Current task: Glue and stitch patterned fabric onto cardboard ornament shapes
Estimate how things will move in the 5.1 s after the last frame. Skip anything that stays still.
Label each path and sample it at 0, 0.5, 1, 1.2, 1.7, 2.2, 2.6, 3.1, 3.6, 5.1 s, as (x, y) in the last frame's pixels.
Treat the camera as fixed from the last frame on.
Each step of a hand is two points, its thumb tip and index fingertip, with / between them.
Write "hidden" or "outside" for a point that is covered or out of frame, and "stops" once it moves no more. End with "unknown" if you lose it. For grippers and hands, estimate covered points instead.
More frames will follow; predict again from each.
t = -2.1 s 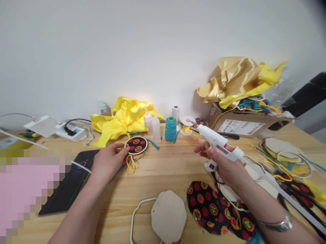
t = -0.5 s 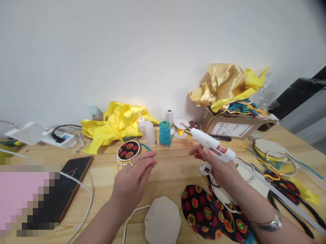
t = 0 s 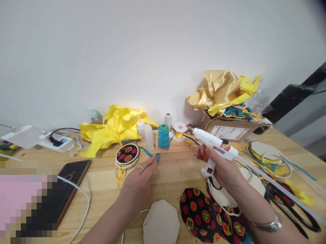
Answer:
white hot glue gun: (215, 144) (255, 130) (267, 142) (249, 144) (237, 145) (227, 146) (223, 145) (222, 147) (212, 155) (197, 161)
left hand: (146, 174)/(159, 164) (153, 173)/(156, 171) (156, 176)/(160, 173) (156, 176)/(160, 174) (158, 178)/(162, 176) (158, 179)/(162, 176) (158, 179)/(161, 177) (159, 179)/(162, 177) (159, 179)/(162, 178) (158, 179)/(162, 180)
right hand: (206, 146)/(201, 153) (261, 132)/(242, 139) (267, 145)/(252, 146) (241, 150)/(232, 149) unknown

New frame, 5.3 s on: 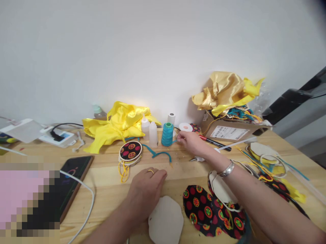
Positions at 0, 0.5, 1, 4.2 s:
scalloped cardboard shape: (166, 220) (166, 220) (166, 220) (159, 176)
left hand: (162, 176)/(166, 177) (161, 174)/(165, 173) (163, 172)/(169, 163) (156, 168)/(157, 161)
right hand: (180, 140)/(178, 142) (182, 148)/(175, 138) (173, 171)/(169, 150) outside

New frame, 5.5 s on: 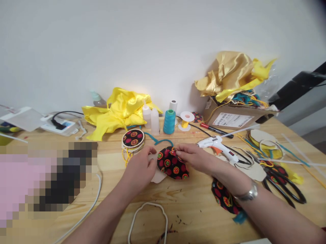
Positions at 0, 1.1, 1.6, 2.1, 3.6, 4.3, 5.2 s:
scalloped cardboard shape: (157, 171) (165, 160) (165, 159) (164, 159) (168, 158) stops
black patterned fabric piece: (172, 163) (183, 186) (183, 186) (190, 194) (120, 192) stops
thin scalloped outline frame: (148, 226) (145, 230) (154, 217) (206, 158) (184, 179) stops
left hand: (152, 159)/(156, 154) (158, 156)/(161, 149) (159, 156)/(162, 149) (185, 192)/(197, 179) (161, 170)/(168, 161) (169, 166)/(170, 158) (168, 168)/(166, 150)
right hand: (177, 151)/(178, 158) outside/(155, 238) (169, 229)/(169, 234) (225, 163)/(222, 162) (256, 214)/(246, 197) (245, 181)/(225, 167) (180, 194)/(180, 175)

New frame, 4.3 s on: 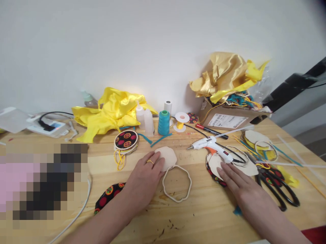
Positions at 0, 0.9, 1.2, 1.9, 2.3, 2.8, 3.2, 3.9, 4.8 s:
scalloped cardboard shape: (166, 159) (164, 161) (165, 161) (162, 158) (164, 164) (167, 169) (164, 168) hidden (168, 167)
translucent glue bottle: (149, 123) (149, 123) (149, 123) (149, 123) (149, 123) (147, 123) (146, 123) (160, 153) (201, 143)
left hand: (162, 169)/(164, 160) (161, 171)/(160, 152) (161, 170)/(159, 151) (160, 168)/(155, 149) (160, 173)/(159, 153) (163, 179)/(163, 157) (162, 169)/(154, 145) (168, 178)/(170, 174) (168, 180)/(163, 150)
right hand: (238, 183)/(219, 169) (173, 198)/(174, 178) (173, 198)/(175, 183) (180, 184)/(179, 174) (177, 122)/(174, 123) (140, 123)/(152, 115) (142, 117)/(150, 116) (173, 178)/(151, 172) (191, 150)/(194, 139)

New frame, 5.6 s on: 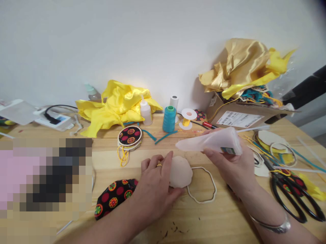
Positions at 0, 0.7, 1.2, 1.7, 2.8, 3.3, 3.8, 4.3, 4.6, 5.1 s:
scalloped cardboard shape: (179, 171) (169, 166) (172, 171) (171, 172) (172, 171) (174, 169) (174, 168) (170, 165) stops
translucent glue bottle: (213, 142) (198, 150) (189, 154) (183, 157) (183, 156) (187, 151) (192, 148) (195, 146) (197, 147) (196, 153)
left hand: (179, 185)/(172, 154) (164, 177)/(163, 143) (169, 184)/(162, 143) (169, 184)/(161, 144) (170, 183)/(161, 143) (171, 183)/(163, 142) (170, 181)/(163, 142) (169, 174)/(158, 140) stops
right hand: (205, 147)/(211, 137) (190, 156)/(195, 150) (182, 159)/(187, 152) (176, 162)/(182, 154) (177, 161)/(182, 157) (180, 156)/(187, 154) (185, 153)/(190, 150) (189, 149)/(194, 148) (191, 150)/(197, 150) (189, 156)/(195, 156)

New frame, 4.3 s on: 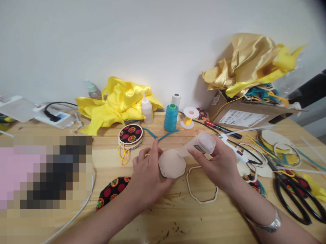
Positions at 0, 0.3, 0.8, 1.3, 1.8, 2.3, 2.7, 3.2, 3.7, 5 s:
translucent glue bottle: (198, 145) (200, 146) (198, 152) (196, 146) (190, 148) (201, 143) (190, 149) (184, 160) (186, 160) (187, 163)
left hand: (170, 173)/(160, 138) (170, 173)/(158, 139) (170, 172)/(159, 139) (171, 174)/(160, 140) (171, 177)/(161, 140) (171, 177)/(162, 139) (171, 177)/(161, 139) (172, 177)/(162, 140) (165, 179)/(164, 143) (164, 176)/(165, 142)
right hand: (192, 148)/(197, 147) (193, 150)/(199, 149) (192, 156)/(198, 155) (190, 151)/(195, 145) (183, 154)/(190, 150) (194, 146)/(198, 140) (183, 155)/(189, 151) (177, 169)/(183, 161) (179, 168)/(184, 164) (179, 172)/(185, 166)

